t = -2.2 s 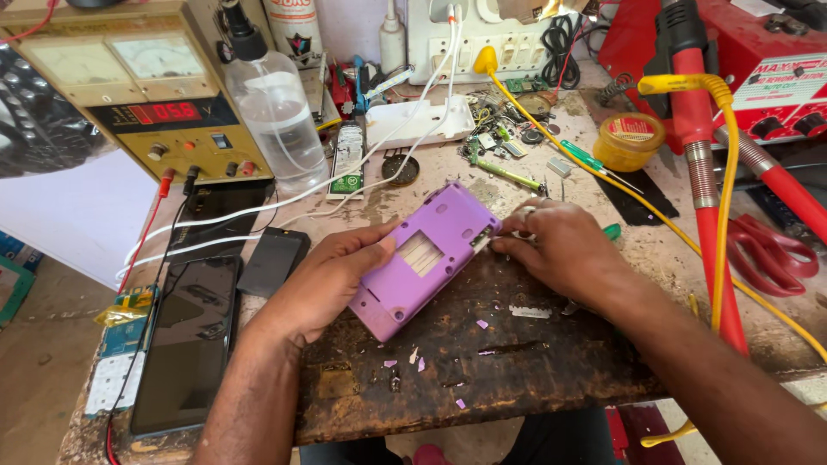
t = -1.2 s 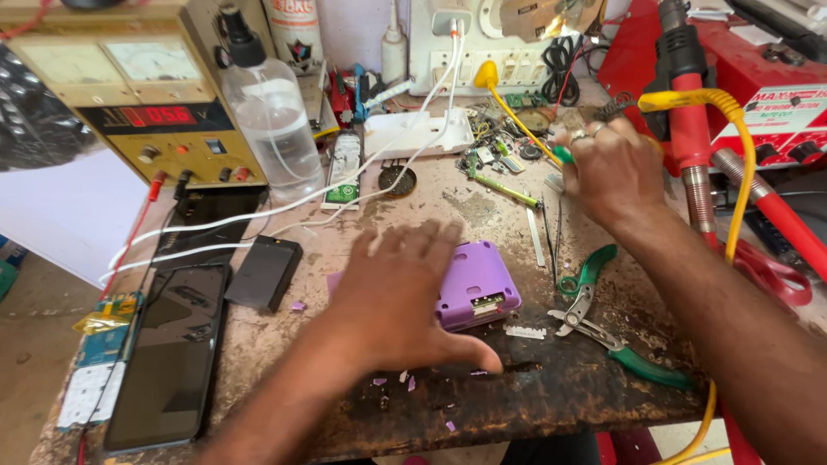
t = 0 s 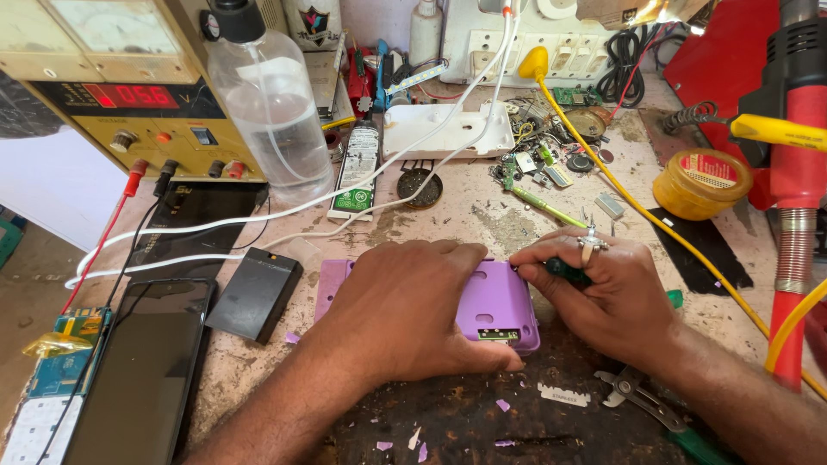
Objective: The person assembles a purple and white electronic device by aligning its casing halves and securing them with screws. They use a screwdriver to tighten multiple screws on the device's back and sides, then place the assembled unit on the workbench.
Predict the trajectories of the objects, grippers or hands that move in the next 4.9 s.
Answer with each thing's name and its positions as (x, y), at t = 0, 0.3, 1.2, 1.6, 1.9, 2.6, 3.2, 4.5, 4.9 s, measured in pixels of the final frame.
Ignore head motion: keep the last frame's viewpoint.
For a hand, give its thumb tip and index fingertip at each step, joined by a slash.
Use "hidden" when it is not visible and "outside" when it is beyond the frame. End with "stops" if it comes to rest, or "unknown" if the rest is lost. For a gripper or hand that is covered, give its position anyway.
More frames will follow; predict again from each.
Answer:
green-handled screwdriver: (563, 270) (583, 224) (555, 279) (551, 276) (558, 278) (639, 216) (611, 246) (645, 276) (643, 274)
left hand: (508, 368)/(464, 281) (515, 389)/(474, 273) (507, 385)/(484, 271) (508, 387)/(484, 274) (508, 387)/(479, 274) (509, 387)/(489, 260) (509, 388)/(490, 258) (496, 385)/(518, 258) (493, 387)/(516, 259)
right hand: (525, 272)/(520, 259) (567, 249)/(548, 214) (544, 281)/(520, 262) (543, 278)/(520, 263) (537, 281)/(521, 265) (624, 233)/(653, 185) (589, 269)/(629, 213) (617, 309)/(656, 227) (620, 311)/(655, 225)

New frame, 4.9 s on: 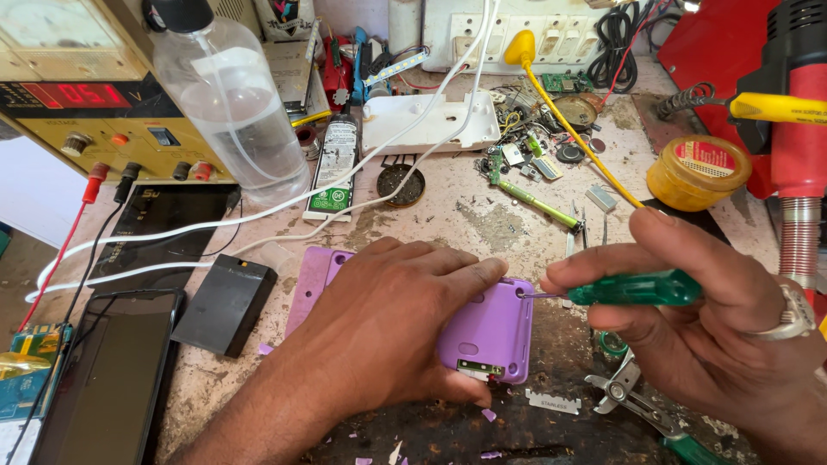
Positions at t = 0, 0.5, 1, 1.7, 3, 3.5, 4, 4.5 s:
purple device body: (456, 323) (452, 315) (445, 321) (441, 322) (420, 330) (414, 341) stops
green-handled screwdriver: (627, 291) (568, 243) (618, 208) (648, 245) (554, 284) (539, 315) (548, 298) (538, 276)
left hand: (470, 406)/(494, 265) (483, 399)/(484, 258) (483, 405)/(482, 260) (469, 415)/(475, 263) (455, 415)/(454, 274) (447, 428)/(446, 285) (446, 437)/(445, 298) (446, 437)/(440, 307)
right hand: (606, 324)/(641, 230) (541, 274)/(568, 185) (590, 243)/(625, 133) (581, 273)/(609, 249) (537, 315)/(572, 329) (538, 345)/(523, 279) (530, 322)/(574, 327) (514, 317)/(546, 308)

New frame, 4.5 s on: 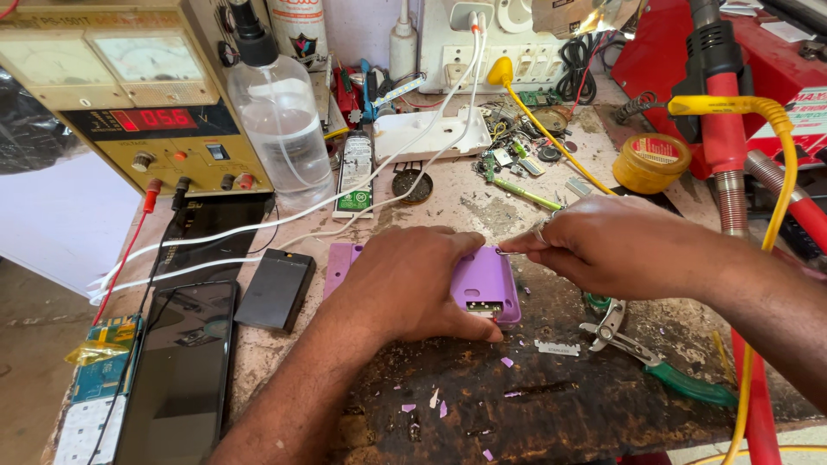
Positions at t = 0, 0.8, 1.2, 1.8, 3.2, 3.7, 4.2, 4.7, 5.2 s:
purple device body: (459, 282) (465, 285) (462, 285) (463, 286) (423, 307) (423, 307) (423, 307) (391, 347) (415, 349)
white casing cover with label: (432, 134) (432, 134) (432, 134) (432, 134) (541, 106) (468, 233) (435, 287) (436, 292) (448, 293)
green-handled screwdriver: (540, 232) (547, 244) (551, 250) (536, 238) (555, 261) stops
left hand: (488, 346)/(469, 261) (494, 345)/(472, 266) (493, 347)/(476, 263) (493, 345)/(475, 257) (360, 151)/(360, 162) (411, 211)/(411, 182) (371, 210)/(333, 224) (391, 300)/(347, 272) (412, 318)/(368, 250)
right hand: (526, 262)/(548, 258) (529, 264)/(526, 239) (508, 258)/(508, 249) (521, 243)/(529, 239) (584, 115)/(593, 101) (515, 238)/(513, 173) (448, 347)/(437, 271) (440, 359)/(425, 276) (482, 299)/(459, 202)

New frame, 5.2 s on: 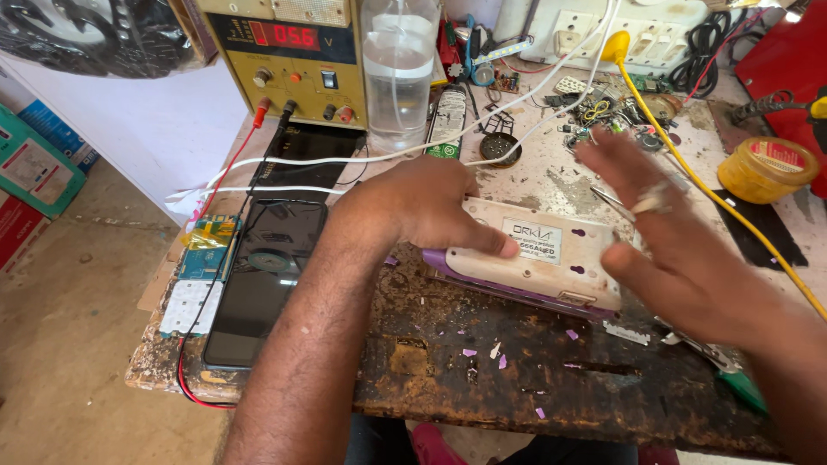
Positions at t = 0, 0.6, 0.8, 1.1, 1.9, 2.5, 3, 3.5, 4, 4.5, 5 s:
purple device body: (504, 292) (509, 289) (509, 288) (455, 244) (684, 177) (670, 180) (672, 191) (616, 193) (648, 199) (635, 201) (627, 202)
white casing cover with label: (532, 253) (539, 250) (536, 248) (563, 237) (729, 206) (702, 210) (694, 216) (621, 230) (647, 233) (635, 236) (630, 242)
left hand: (512, 260)/(468, 193) (515, 260)/(471, 223) (522, 247)/(465, 218) (527, 248)/(481, 182) (626, 235)/(618, 115) (623, 212)/(604, 129) (629, 228)/(625, 129) (585, 214)/(575, 152) (611, 251)/(636, 211) (608, 246)/(623, 218) (623, 242)/(615, 219)
right hand: (605, 246)/(588, 153) (593, 206)/(554, 170) (571, 297)/(585, 206) (588, 301)/(611, 197) (751, 264)/(762, 150) (747, 244)/(727, 152) (724, 227)/(736, 163) (653, 224)/(636, 187) (680, 233)/(663, 208) (661, 234)/(702, 233) (667, 248)/(651, 223)

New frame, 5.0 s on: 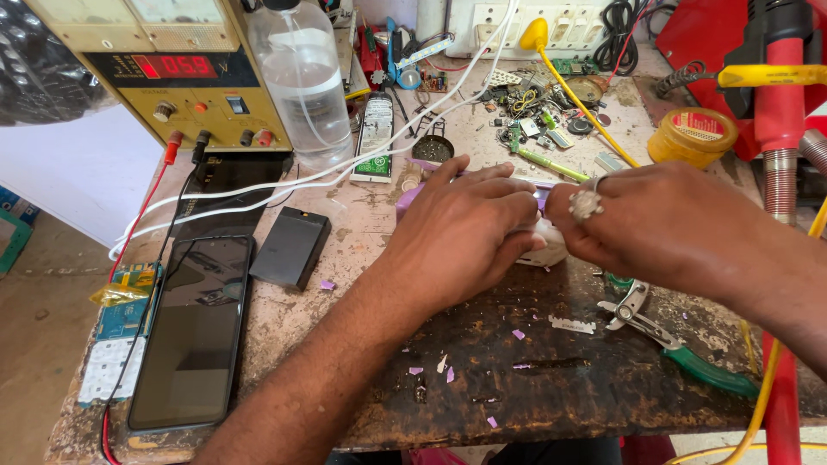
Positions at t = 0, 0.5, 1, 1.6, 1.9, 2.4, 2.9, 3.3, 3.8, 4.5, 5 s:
purple device body: (536, 200) (552, 210) (549, 194) (510, 191) (528, 174) (467, 161) (531, 220) (410, 234) (482, 305) (386, 240) (382, 230)
white casing cover with label: (540, 243) (550, 235) (547, 230) (521, 223) (532, 209) (561, 185) (546, 181) (507, 246) (499, 263) (517, 252) (511, 245)
green-handled screwdriver: (620, 218) (620, 218) (620, 218) (620, 218) (620, 218) (620, 218) (620, 218) (620, 218) (602, 205) (551, 142) (615, 191)
left hand: (535, 243)/(525, 220) (541, 232)/(532, 209) (546, 229)/(527, 187) (516, 258)/(510, 125) (486, 235)/(467, 128) (520, 199)/(469, 99) (492, 171)/(466, 142) (464, 249)/(451, 201) (499, 259)/(481, 175) (517, 319)/(494, 221) (525, 308)/(492, 222)
right hand: (588, 239)/(573, 214) (563, 256)/(563, 159) (562, 262)/(545, 216) (548, 261)/(569, 149) (566, 246)/(576, 157) (611, 211)/(606, 138) (620, 182)/(586, 154) (556, 321)/(568, 218) (612, 203)/(608, 191) (522, 163)/(522, 142) (562, 203)/(555, 201)

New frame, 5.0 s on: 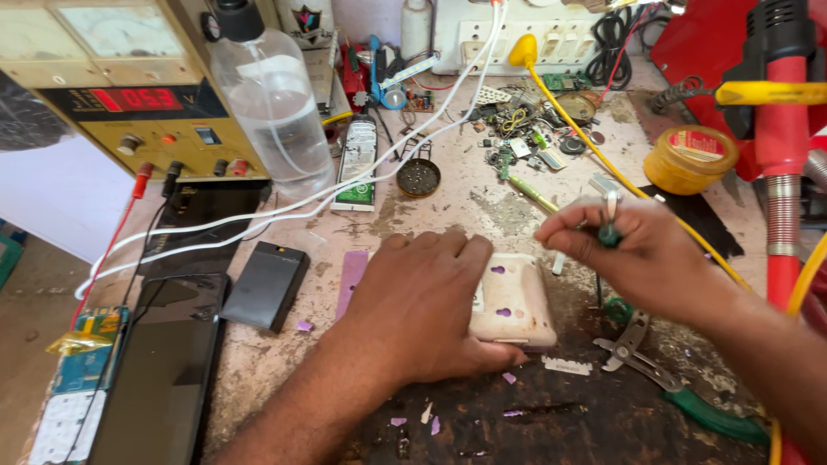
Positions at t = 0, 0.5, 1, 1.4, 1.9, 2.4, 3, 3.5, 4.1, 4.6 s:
purple device body: (351, 282) (353, 281) (342, 279) (343, 278) (342, 277) (341, 276) (338, 280) (335, 280) (335, 264) (334, 283)
white casing cover with label: (494, 297) (492, 294) (490, 292) (490, 292) (487, 294) (485, 294) (491, 291) (491, 292) (456, 294) (489, 293)
green-handled screwdriver: (607, 234) (589, 264) (636, 199) (665, 188) (620, 204) (613, 207) (565, 191) (566, 187) (555, 200) (570, 202)
left hand: (511, 364)/(475, 266) (515, 362)/(472, 264) (524, 373)/(512, 231) (516, 371)/(519, 249) (512, 367)/(506, 242) (511, 367)/(505, 245) (521, 377)/(472, 259) (524, 382)/(469, 257) (458, 220)/(468, 193) (519, 378)/(473, 266)
right hand: (552, 241)/(545, 237) (548, 265)/(532, 246) (637, 214)/(652, 188) (654, 203)/(688, 146) (617, 225)/(660, 160) (610, 227)/(647, 160) (541, 215)/(521, 167) (550, 224)/(518, 138) (549, 238)/(529, 159) (552, 239)/(531, 150)

